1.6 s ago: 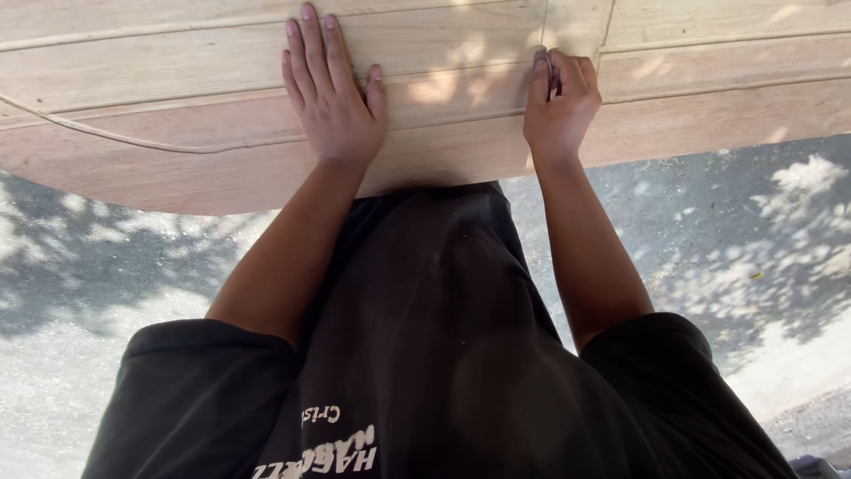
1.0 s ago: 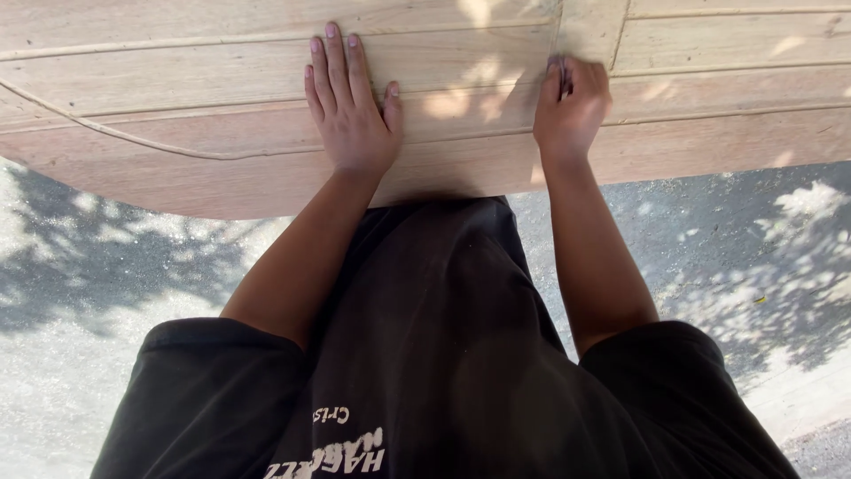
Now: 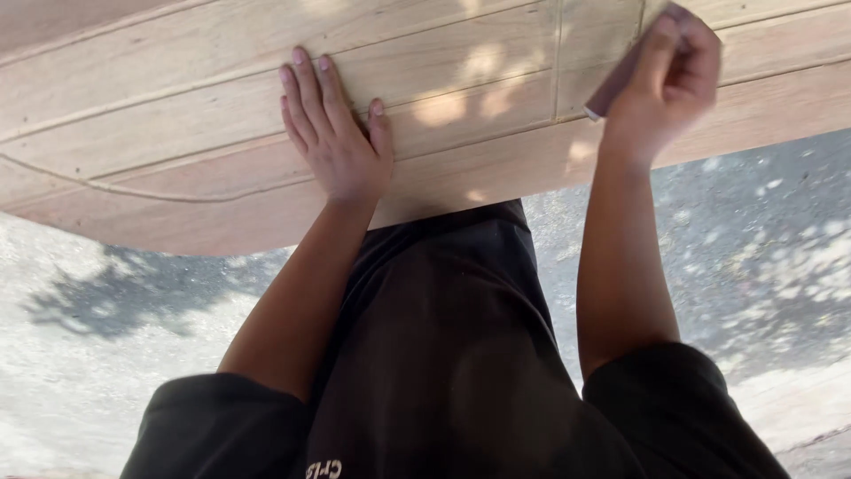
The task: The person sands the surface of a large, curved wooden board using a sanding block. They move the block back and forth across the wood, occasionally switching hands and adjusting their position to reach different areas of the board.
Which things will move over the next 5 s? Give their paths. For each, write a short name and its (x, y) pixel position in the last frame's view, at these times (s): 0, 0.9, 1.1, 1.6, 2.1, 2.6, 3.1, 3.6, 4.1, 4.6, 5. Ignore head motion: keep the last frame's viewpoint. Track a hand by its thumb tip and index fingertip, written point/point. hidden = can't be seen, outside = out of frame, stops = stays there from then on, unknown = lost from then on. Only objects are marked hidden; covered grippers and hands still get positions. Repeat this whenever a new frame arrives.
folded maroon sandpaper: (630, 67) (663, 106) (644, 115) (626, 122) (622, 123) (624, 121) (573, 49) outside outside outside outside
left hand: (372, 98)/(319, 60) (420, 101)/(389, 57) (504, 119)/(502, 73) (524, 112)/(557, 83) (537, 120)/(551, 60) (551, 106)/(556, 48) (437, 39)/outside (384, 14)/outside (380, 8)/outside (384, 6)/outside (386, 17)/outside
right hand: (661, 25)/(656, 24) (699, 95)/(699, 88) (677, 97)/(678, 96) (656, 101)/(661, 103) (651, 100)/(655, 102) (653, 97)/(658, 97) (579, 19)/(584, 14) outside outside outside outside

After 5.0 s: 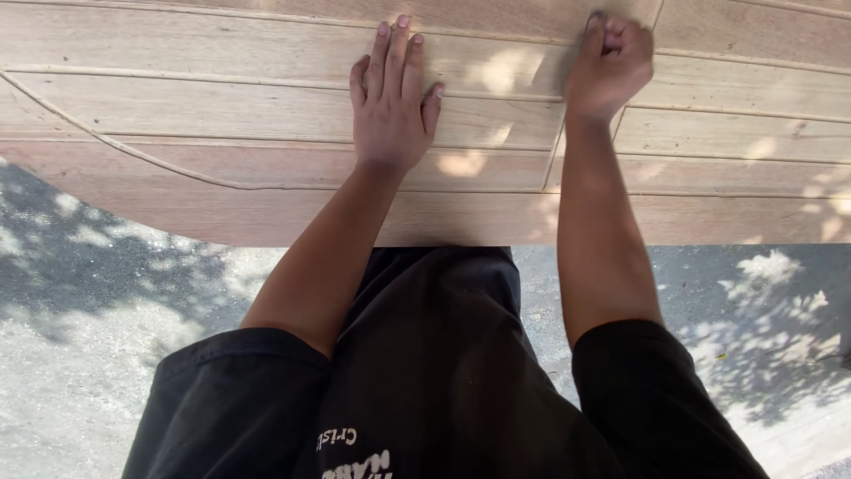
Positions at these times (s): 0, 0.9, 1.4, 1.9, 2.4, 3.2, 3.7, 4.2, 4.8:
folded maroon sandpaper: (600, 33) (562, 83) (577, 82) (577, 66) (575, 52) (585, 32) (571, 50) (567, 64) (561, 105)
left hand: (439, 79)/(414, 34) (432, 69)/(406, 24) (433, 70)/(408, 26) (428, 71)/(402, 28) (425, 69)/(398, 27) (424, 62)/(395, 18) (418, 66)/(390, 21) (416, 73)/(392, 29) (421, 75)/(393, 30)
right hand: (599, 20)/(599, 26) (559, 70)/(567, 52) (574, 66)/(571, 63) (572, 54)/(565, 50) (570, 45)/(569, 36) (584, 35)/(572, 29) (576, 44)/(563, 37) (575, 57)/(562, 46) (567, 101)/(560, 79)

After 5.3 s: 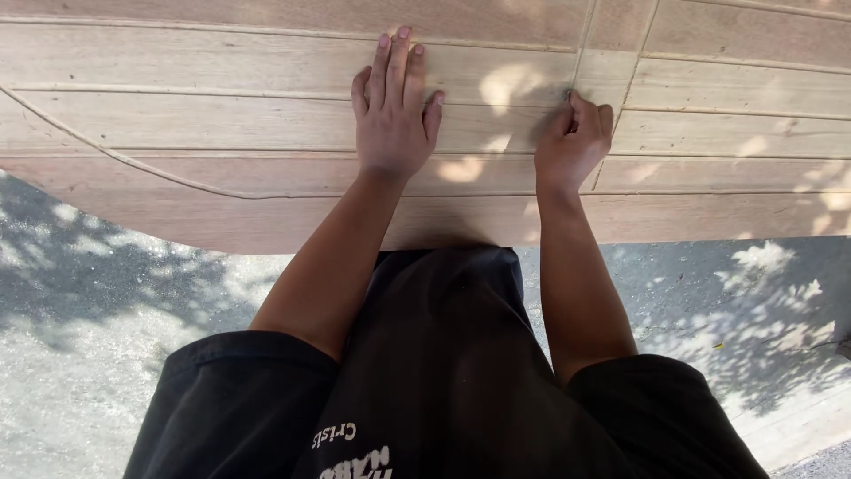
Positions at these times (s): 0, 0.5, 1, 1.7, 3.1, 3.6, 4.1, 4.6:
folded maroon sandpaper: (570, 113) (569, 123) (575, 97) hidden (614, 160) (610, 151) (620, 139) (629, 142)
left hand: (440, 87)/(418, 46) (441, 90)/(420, 51) (437, 84)/(419, 63) (439, 95)/(420, 66) (440, 122)/(424, 89) (499, 139)/(499, 117) (532, 136)/(526, 108) (533, 141)/(525, 104)
right hand: (573, 106)/(569, 92) (572, 115)/(567, 101) (575, 84)/(569, 76) (579, 76)/(572, 78) (631, 153)/(632, 148) (622, 137)/(622, 134) (627, 127)/(626, 124) (632, 130)/(638, 126)

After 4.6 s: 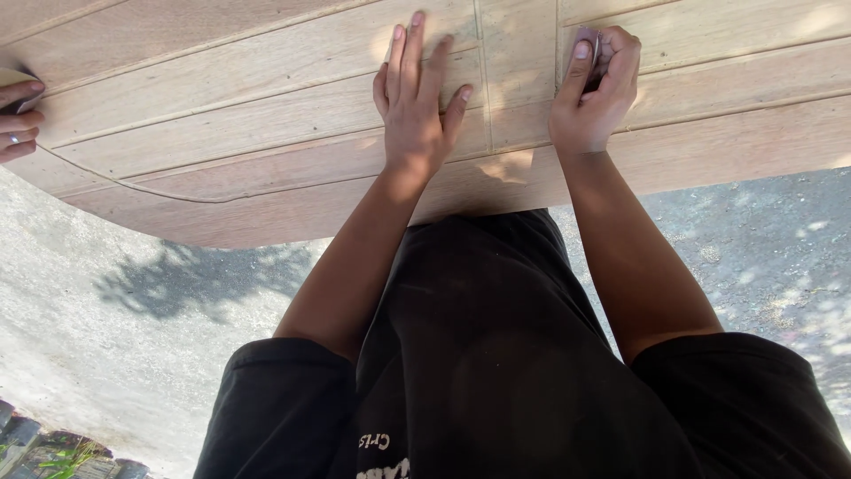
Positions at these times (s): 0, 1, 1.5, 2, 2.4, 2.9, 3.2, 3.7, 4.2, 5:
folded maroon sandpaper: (585, 63) (547, 76) (569, 111) (549, 171) (544, 160) (542, 165) (543, 164) (537, 163) (481, 147) (480, 144)
left hand: (474, 84)/(450, 41) (456, 94)/(456, 72) (465, 142)/(450, 107) (401, 157)/(363, 122) (370, 151)/(322, 119) (410, 167)/(365, 127) (435, 200)/(420, 157) (383, 223)/(369, 185) (326, 208)/(309, 175) (333, 201)/(325, 173)
right hand: (587, 45)/(595, 35) (559, 66)/(570, 55) (570, 107)/(579, 90) (550, 151)/(558, 142) (546, 141)/(554, 131) (544, 141)/(552, 132) (544, 142)/(550, 134) (536, 146)/(537, 137) (481, 144)/(482, 130) (480, 142)/(478, 129)

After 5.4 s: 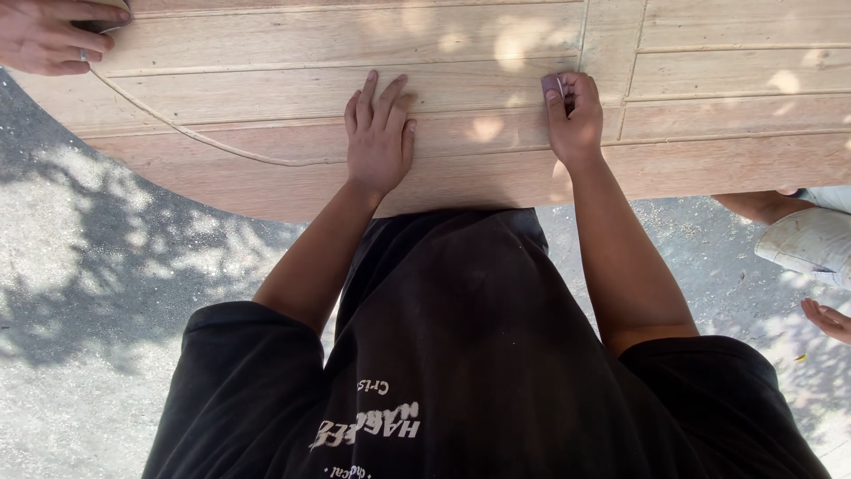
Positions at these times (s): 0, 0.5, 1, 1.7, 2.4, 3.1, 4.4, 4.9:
folded maroon sandpaper: (553, 96) (553, 97) (549, 94) (490, 100) (429, 80) (439, 81) (391, 86) (447, 84)
left hand: (411, 119)/(410, 98) (406, 117)/(414, 100) (402, 118)/(415, 107) (397, 102)/(384, 81) (364, 90)/(357, 65) (354, 89)/(346, 63) (359, 95)/(348, 69) (356, 94)/(348, 75)
right hand: (553, 95)/(555, 82) (552, 96)/(554, 84) (549, 95)/(550, 85) (482, 100)/(482, 93) (425, 80)/(425, 76) (424, 76)/(432, 79) (390, 87)/(404, 92) (428, 85)/(444, 86)

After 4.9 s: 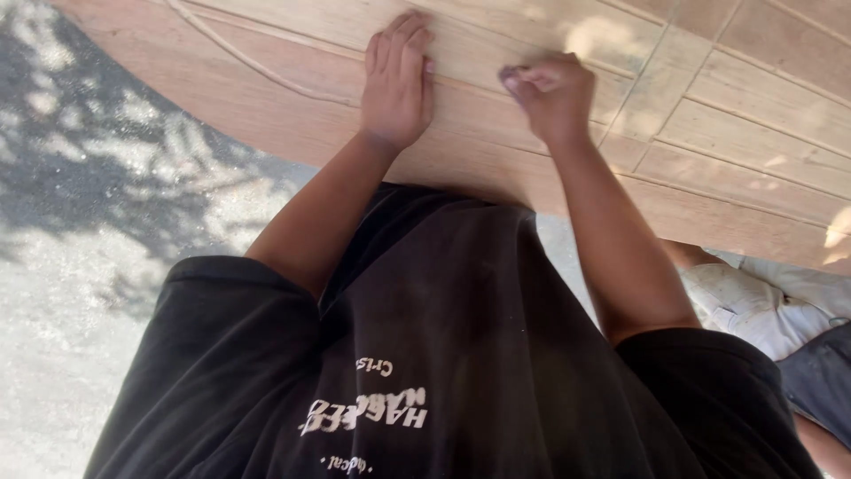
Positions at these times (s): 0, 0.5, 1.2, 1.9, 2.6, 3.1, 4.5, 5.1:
folded maroon sandpaper: (513, 80) (487, 71) (564, 125) (562, 120) (469, 69) (516, 75) (461, 80) (432, 82)
left hand: (428, 54)/(430, 31) (438, 65)/(436, 41) (461, 92)/(470, 68) (455, 90)/(471, 68) (441, 61)/(441, 36) (435, 51)/(431, 24) (418, 65)/(410, 53) (419, 77)/(418, 50)
right hand: (492, 73)/(510, 80) (476, 61)/(490, 72) (564, 104)/(577, 116) (561, 99)/(572, 114) (465, 66)/(475, 75) (498, 67)/(515, 78) (448, 76)/(460, 79) (445, 76)/(455, 81)

